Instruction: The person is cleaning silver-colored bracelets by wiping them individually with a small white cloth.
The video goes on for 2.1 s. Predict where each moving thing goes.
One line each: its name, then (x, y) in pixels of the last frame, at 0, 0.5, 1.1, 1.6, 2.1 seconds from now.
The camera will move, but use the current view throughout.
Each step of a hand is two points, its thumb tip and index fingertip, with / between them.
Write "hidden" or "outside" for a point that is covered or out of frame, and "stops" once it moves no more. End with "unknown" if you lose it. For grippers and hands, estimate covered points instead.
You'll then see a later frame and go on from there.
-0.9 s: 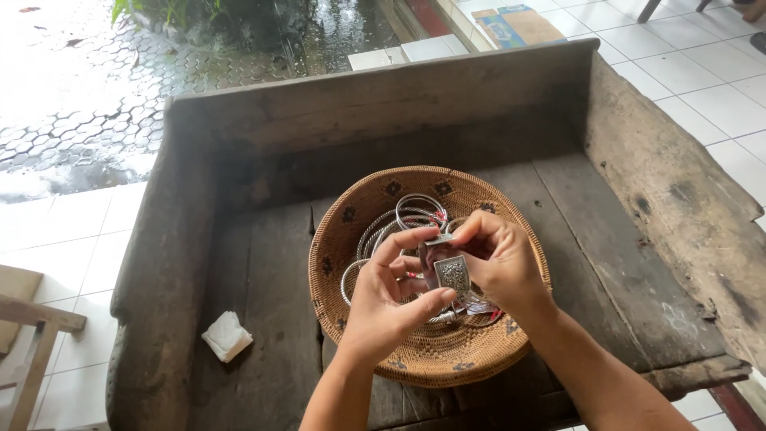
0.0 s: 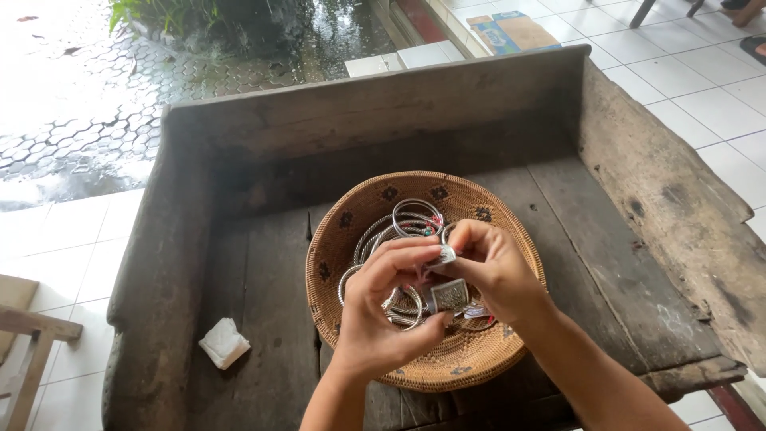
wide engraved silver cuff bracelet: (445, 280) (437, 284) (444, 282) (376, 241) (415, 252)
small maroon polishing cloth: (469, 256) (480, 260) (466, 256) (476, 223) (453, 246)
left hand: (444, 313)/(440, 255) (440, 304)/(434, 255) (445, 314)/(442, 262) (359, 251)/(367, 202) (395, 254)/(415, 222)
right hand: (439, 263)/(449, 260) (442, 261)/(461, 260) (437, 266)/(444, 261) (479, 221)/(491, 220) (456, 239)/(455, 242)

